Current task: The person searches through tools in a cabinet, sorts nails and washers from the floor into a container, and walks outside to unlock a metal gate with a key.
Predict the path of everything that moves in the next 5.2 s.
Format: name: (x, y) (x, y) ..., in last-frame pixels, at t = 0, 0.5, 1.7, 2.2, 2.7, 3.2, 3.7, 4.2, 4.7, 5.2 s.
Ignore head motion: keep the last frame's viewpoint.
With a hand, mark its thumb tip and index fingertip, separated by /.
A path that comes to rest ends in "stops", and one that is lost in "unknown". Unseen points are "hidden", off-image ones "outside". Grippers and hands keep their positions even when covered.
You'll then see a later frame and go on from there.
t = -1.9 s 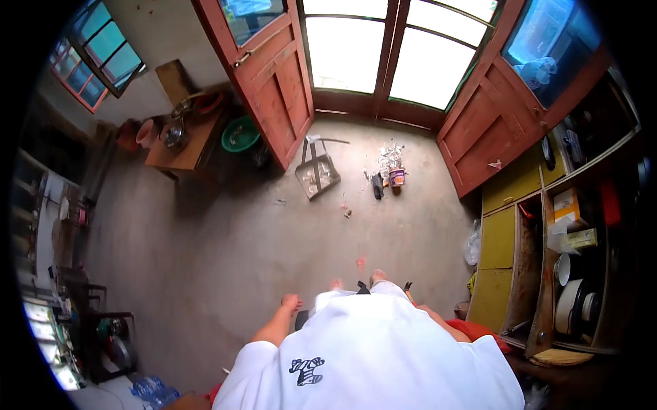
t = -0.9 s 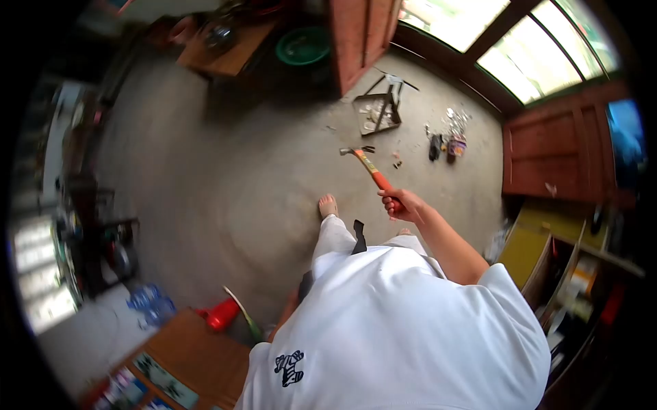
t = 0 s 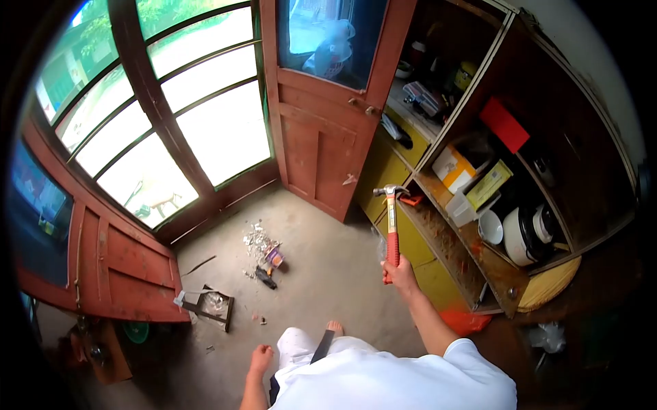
red-handled claw hammer: (392, 231) (404, 177) (409, 84) (404, 82) stops
red wooden door with blue glass: (323, 102) (323, 102) (234, 128) (216, 153) (235, 137) (256, 131) (254, 76) stops
wooden-handled hammer: hidden hidden hidden hidden (438, 89) (435, 93) (429, 74) (410, 67) hidden hidden
clear box of colourful tubes: (424, 98) (424, 98) (424, 98) (424, 98) (424, 98) (424, 98) (424, 98) (424, 98) (427, 88) (388, 52)
left hand: (269, 348)/(270, 347) (310, 198)/(307, 200) (302, 134)/(302, 144) (264, 154)/(261, 158) (258, 156)/(257, 159) (250, 158)/(255, 161) (374, 102)/(374, 106) (395, 81)/(395, 86) (413, 71)/(414, 79) (338, 38)/(329, 35)
right hand: (382, 262)/(387, 259) (390, 193)/(394, 190) (401, 75)/(402, 79) (403, 68)/(403, 70) (404, 73)/(405, 72) (432, 99)/(443, 97) (429, 74)/(424, 77) (400, 61)/(398, 65) (429, 98)/(429, 99) (392, 51)/(399, 49)

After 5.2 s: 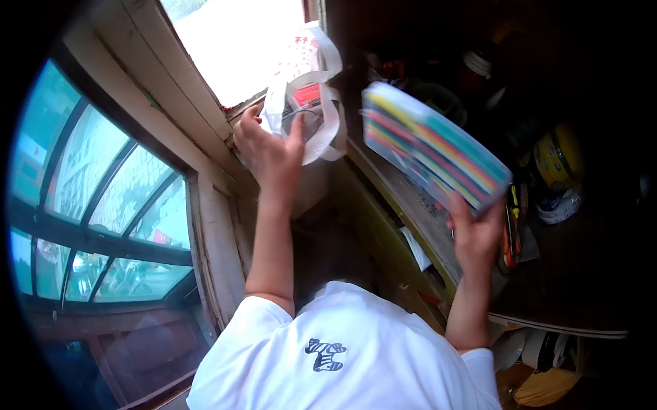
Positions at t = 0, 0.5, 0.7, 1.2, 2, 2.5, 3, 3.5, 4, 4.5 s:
clear box of colourful tubes: (435, 148) (308, 72) hidden hidden hidden hidden hidden hidden hidden hidden
white bag with red print: (304, 100) (292, 85) (289, 81) (294, 97) stops
red-handled screwdriver: (501, 191) (501, 191) (501, 191) hidden hidden (425, 137) (372, 124) (404, 3) (418, 21) outside
yellow and black screwdrivers: (515, 203) (515, 203) (515, 203) (515, 203) (515, 203) (515, 203) (531, 186) (547, 167) (520, 98) (481, 59)
left hand: (290, 113)/(262, 112) (250, 71)/(265, 86) (239, 69)/(253, 79) (310, 132)/(296, 125) (476, 227)/(472, 206) (449, 138)/(451, 141) (385, 124)/(386, 120) (421, 12)/(412, 2) (421, 34)/(414, 17) (403, 4)/outside
right hand: (455, 194)/(473, 169) (286, 98)/(288, 92) (276, 103)/(281, 98) (484, 224)/(489, 213) (513, 229)/(517, 226) (498, 204)/(518, 198) (502, 196)/(514, 189) (534, 165)/(541, 166) (518, 68)/(517, 67) (477, 29)/(478, 30)

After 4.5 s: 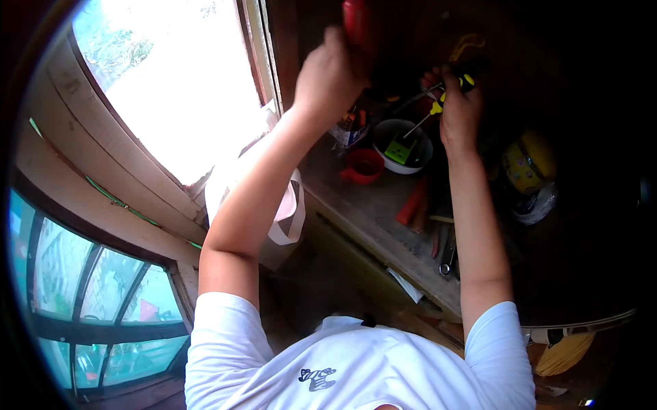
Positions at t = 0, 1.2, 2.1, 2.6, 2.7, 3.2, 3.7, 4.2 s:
red-handled screwdriver: (355, 26) (348, 105) (339, 101) (334, 99) stops
yellow and black screwdrivers: (448, 95) (365, 100) (357, 115) stops
wooden-handled screwdriver: (499, 216) (499, 216) (499, 216) (515, 178) (491, 132) (346, 106) stops
orange-handled pliers: (493, 249) (493, 249) (493, 249) (493, 249) (493, 249) (493, 249) (493, 249) (491, 232)
left hand: (364, 54)/(345, 49) (345, 100)/(340, 83) (349, 102)/(344, 84) (338, 142)/(345, 120) (350, 180)/(358, 164) (334, 181)/(330, 163) (357, 187)/(360, 167) (394, 226)/(403, 217)
right hand: (446, 67)/(446, 66) (354, 80)/(356, 75) (489, 237)/(496, 230) (501, 180)/(510, 168) (474, 135)/(482, 121) (343, 97)/(342, 80) (489, 198)/(488, 195) (489, 240)/(495, 231)

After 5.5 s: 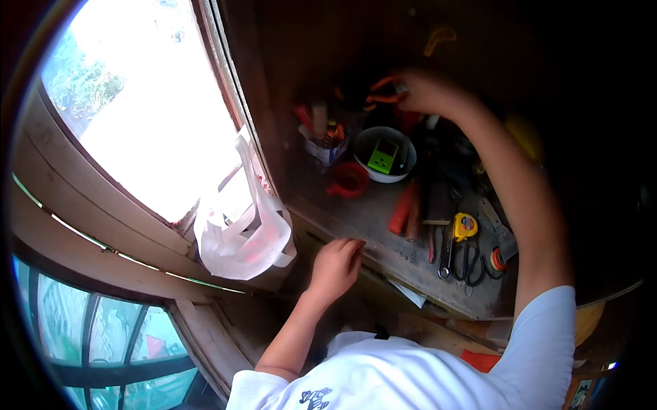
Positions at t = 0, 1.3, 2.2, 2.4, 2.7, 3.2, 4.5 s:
orange-handled pliers: (383, 91) (363, 88) stops
dark rectangular sharpening stone: (438, 204) (438, 204) (438, 184) (439, 170) (403, 195) (377, 220) (411, 222)
steel wrench: (448, 246) (448, 246) (448, 246) (448, 246) (448, 246) (448, 246) (460, 228)
wooden-handled putty knife: (498, 228) (498, 228) (498, 228) (498, 228) (486, 209) (449, 205) hidden
left hand: (358, 253)/(361, 244) (414, 254)/(418, 247) (448, 217)/(443, 200) (458, 182)/(444, 173) (403, 221)/(394, 216) (374, 240)/(366, 224) (398, 252)/(401, 232)
right hand: (403, 103)/(383, 85) (471, 231)/(473, 224) (455, 265)/(460, 260) (468, 280)/(470, 274) (485, 213)/(494, 203) (461, 214)/(461, 195) (448, 258)/(454, 245)

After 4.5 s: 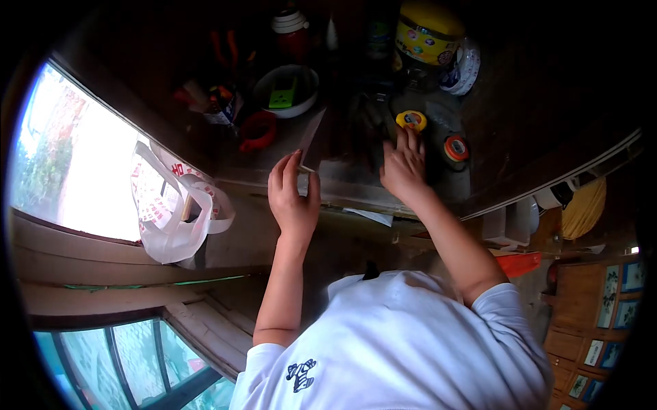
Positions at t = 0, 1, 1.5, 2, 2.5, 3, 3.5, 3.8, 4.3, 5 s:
dark rectangular sharpening stone: (315, 140) (329, 151) (341, 151) (368, 144) (379, 135) (385, 116) hidden hidden hidden hidden
yellow tape measure: (412, 121) (412, 121) (410, 122) (432, 97) (455, 142) (461, 158) stops
steel wrench: (388, 128) (396, 137) (406, 164) stops
small clear bag of screws: (441, 111) (441, 111) (441, 111) (441, 111) (441, 111) (441, 111) (451, 99) (459, 101) (454, 104) (464, 135)
left hand: (309, 175)/(298, 153) (315, 182)/(309, 158) (327, 183)/(320, 159) (350, 173)/(351, 146) (362, 163)/(364, 138) (395, 141)/(396, 126) (442, 100)/(440, 100) (449, 91)/(457, 94) (447, 103)/(447, 97) (358, 151)/(356, 143)
right hand: (386, 164)/(388, 148) (406, 168)/(412, 155) (403, 134)/(414, 113) (424, 105)/(444, 82) (450, 146)/(468, 133) (449, 173)/(450, 162) (450, 215)/(447, 209) (436, 214)/(433, 210) (423, 221)/(419, 215) (417, 253)/(411, 251)

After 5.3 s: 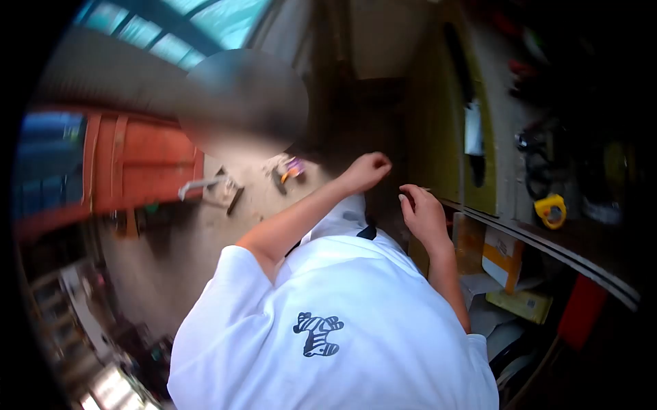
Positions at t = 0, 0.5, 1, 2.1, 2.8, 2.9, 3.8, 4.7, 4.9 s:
red wooden door with blue glass: (241, 67) (268, 81) (315, 53) (399, 22) stops
left hand: (388, 167)/(387, 167) (258, 262)/(262, 263) (221, 272)/(224, 272) (237, 254)/(242, 255) (201, 267)/(202, 266) (192, 258)/(193, 257) (226, 271)/(227, 270) (254, 270)/(257, 269) (237, 280)/(241, 279)
right hand: (403, 197)/(404, 190) (266, 148)/(242, 167) (308, 142)/(293, 139) (296, 169)/(295, 174) (254, 213)/(257, 216) (242, 216)/(247, 216) (245, 250)/(252, 248) (270, 259)/(278, 260) (270, 263)/(281, 265)

